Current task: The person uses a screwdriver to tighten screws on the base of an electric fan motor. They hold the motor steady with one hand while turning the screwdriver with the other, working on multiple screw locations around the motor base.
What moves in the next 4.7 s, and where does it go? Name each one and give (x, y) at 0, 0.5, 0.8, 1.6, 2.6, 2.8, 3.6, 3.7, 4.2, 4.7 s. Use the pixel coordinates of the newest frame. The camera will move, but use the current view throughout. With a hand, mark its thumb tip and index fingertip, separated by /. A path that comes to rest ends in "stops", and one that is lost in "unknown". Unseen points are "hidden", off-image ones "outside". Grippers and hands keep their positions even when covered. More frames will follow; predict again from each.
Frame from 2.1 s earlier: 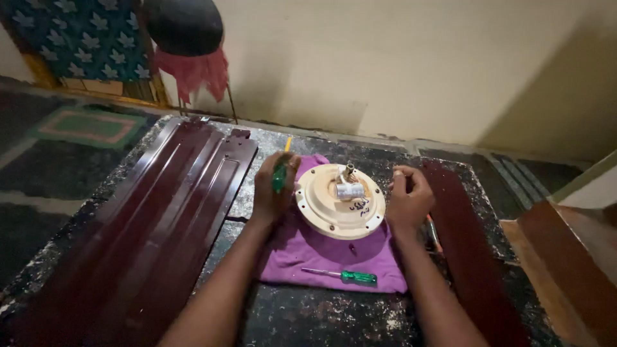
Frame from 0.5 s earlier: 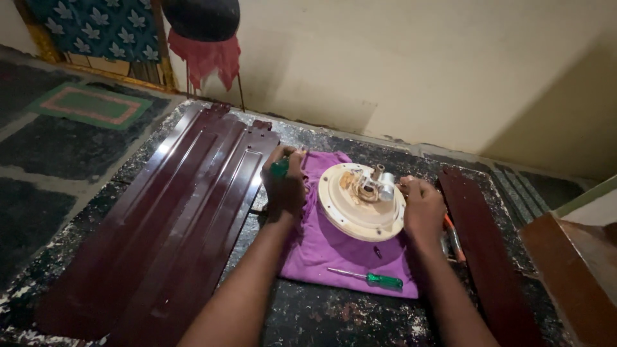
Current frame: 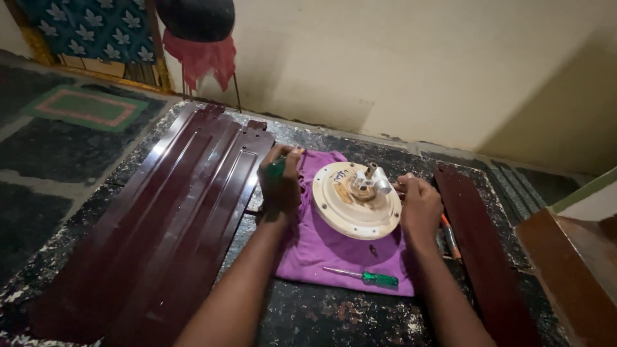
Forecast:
large green screwdriver with yellow shaft: (280, 165) (289, 162) (298, 165) (309, 155) (299, 154) (297, 155) (298, 156) (297, 156) (299, 154) (303, 158)
left hand: (292, 152)/(296, 155) (300, 150)/(303, 155) (309, 154)/(312, 157) (307, 156)/(304, 140) (312, 145)/(307, 148) (309, 149)/(305, 152) (308, 146)/(308, 151) (307, 146)/(309, 152) (308, 147)/(308, 151) (315, 150)/(311, 154)
right hand: (411, 176)/(400, 180) (412, 177)/(401, 182) (411, 179)/(398, 181) (395, 246)/(402, 243) (412, 195)/(413, 190) (410, 204)/(409, 199) (406, 206)/(404, 198) (405, 206)/(404, 199) (436, 199)/(430, 194) (532, 197)/(525, 208)

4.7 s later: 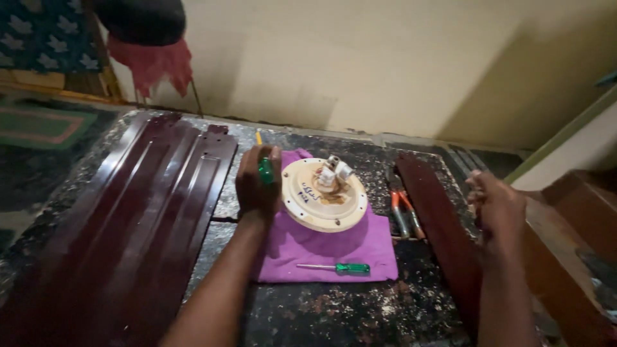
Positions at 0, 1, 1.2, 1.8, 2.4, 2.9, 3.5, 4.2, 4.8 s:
large green screwdriver with yellow shaft: (263, 158) (265, 158) (265, 159) (267, 159) (275, 158) (273, 157) (340, 169) stops
maroon fan blade: (448, 239) (463, 235) (473, 246) (461, 274) (429, 283) (425, 284) (424, 285) (421, 288) (432, 296)
purple cloth: (323, 237) (323, 237) (323, 237) (323, 237) (323, 237) (323, 237) (309, 234) stops
left hand: (274, 149)/(271, 153) (275, 150)/(273, 152) (275, 150)/(273, 153) (288, 171)/(277, 160) (287, 171)/(282, 160) (289, 152)/(282, 149) (351, 223)/(344, 190) (353, 225)/(349, 189) (353, 225)/(349, 193)
right hand: (476, 174)/(472, 185) (445, 259)/(466, 225) (463, 274)/(486, 231) (508, 337)/(521, 269) (489, 333)/(498, 289) (487, 337)/(473, 309) outside/(468, 315) outside/(477, 326) (509, 346)/(509, 328)

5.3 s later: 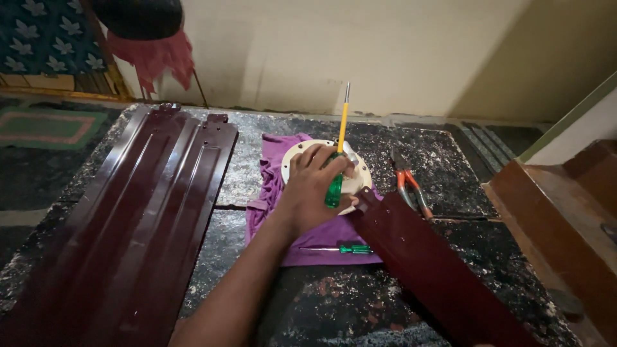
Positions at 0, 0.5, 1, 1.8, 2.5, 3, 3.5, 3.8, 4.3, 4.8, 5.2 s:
maroon fan blade: (439, 275) (440, 273) (425, 269) (424, 266) (426, 263) (425, 263) (423, 263) (416, 265) stops
left hand: (354, 205)/(349, 171) (355, 205)/(349, 172) (355, 206)/(349, 172) (356, 206)/(351, 171) (356, 209)/(352, 172) (357, 203)/(352, 171) (356, 210)/(352, 172) (354, 207)/(351, 174) (344, 198)/(351, 172) (337, 181)/(344, 160) (337, 178)/(345, 160)
right hand: (460, 318)/(447, 300) (452, 314)/(433, 298) (459, 216)/(438, 209) (375, 192)/(368, 189) (376, 196)/(369, 190) (379, 192)/(373, 185) (380, 197)/(374, 193) (380, 195)/(373, 190) (376, 192)/(369, 186) (378, 196)/(370, 187) (384, 196)/(368, 185)

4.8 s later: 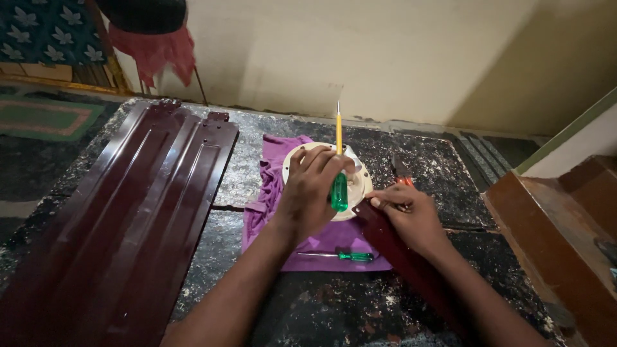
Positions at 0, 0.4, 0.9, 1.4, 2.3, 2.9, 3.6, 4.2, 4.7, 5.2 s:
large green screwdriver with yellow shaft: (339, 155) (339, 159) (340, 160) (342, 159) (357, 171) (410, 144) (417, 150) (419, 154) (399, 145) (387, 147)
maroon fan blade: (418, 275) (416, 274) (413, 276) (411, 277) (414, 283) (417, 287) (423, 285) (419, 282) (413, 276) (413, 276)
left hand: (338, 187)/(347, 167) (339, 184)/(348, 167) (340, 187)/(349, 168) (342, 176)/(351, 159) (352, 183)/(369, 166) (406, 149)/(409, 99) (408, 156)/(426, 109) (412, 161)/(433, 116) (403, 147)/(412, 109) (405, 153)/(400, 127)
right hand: (378, 203)/(370, 194) (384, 204)/(368, 192) (381, 205)/(367, 189) (378, 205)/(366, 195) (381, 209)/(373, 198) (376, 201)/(375, 187) (378, 198)/(372, 186) (382, 198)/(374, 192) (379, 184)/(378, 166) (373, 182)/(371, 180)

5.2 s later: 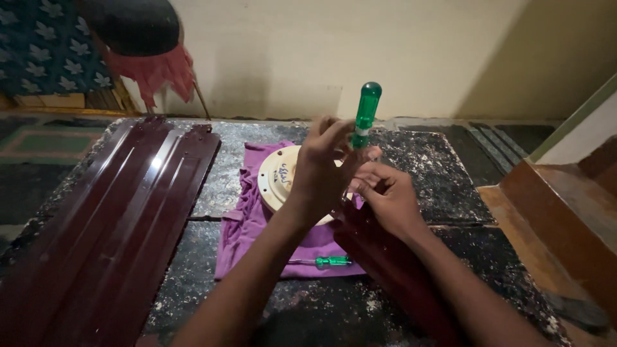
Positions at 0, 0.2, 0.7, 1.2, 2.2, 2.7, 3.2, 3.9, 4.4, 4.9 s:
large green screwdriver with yellow shaft: (359, 145) (361, 143) (369, 143) (369, 140) (369, 145) (367, 146) (350, 151) (345, 155) (336, 152) (338, 156)
maroon fan blade: (398, 277) (398, 277) (398, 277) (398, 277) (406, 272) (366, 280) (322, 283) (311, 280) stops
left hand: (373, 150)/(363, 124) (370, 151)/(361, 129) (365, 148)/(364, 121) (367, 159)/(357, 131) (365, 162)/(364, 146) (359, 165)/(362, 151) (347, 173)/(338, 166) (328, 182)/(336, 159) (321, 176)/(334, 159) (334, 171)/(331, 159)
right hand: (353, 182)/(351, 180) (356, 183)/(353, 176) (354, 187)/(350, 178) (360, 181)/(356, 177) (427, 261)/(435, 246) (409, 318)/(409, 286) (373, 341)/(370, 298) (331, 187)/(334, 166) (327, 197)/(328, 189) (332, 198)/(328, 193)

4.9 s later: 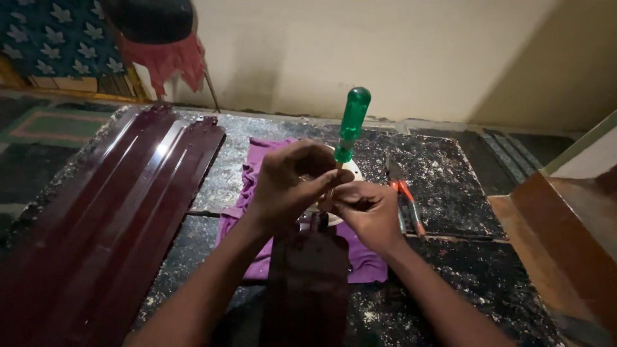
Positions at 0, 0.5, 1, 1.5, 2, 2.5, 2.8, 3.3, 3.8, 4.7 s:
right hand: (334, 202)/(330, 197) (335, 200)/(331, 190) (334, 197)/(330, 188) (334, 199)/(329, 184) (333, 197)/(330, 186) (333, 198)/(330, 189) (332, 200)/(327, 188) (330, 202)/(329, 193) (332, 202)/(330, 189) (329, 200)/(330, 185)

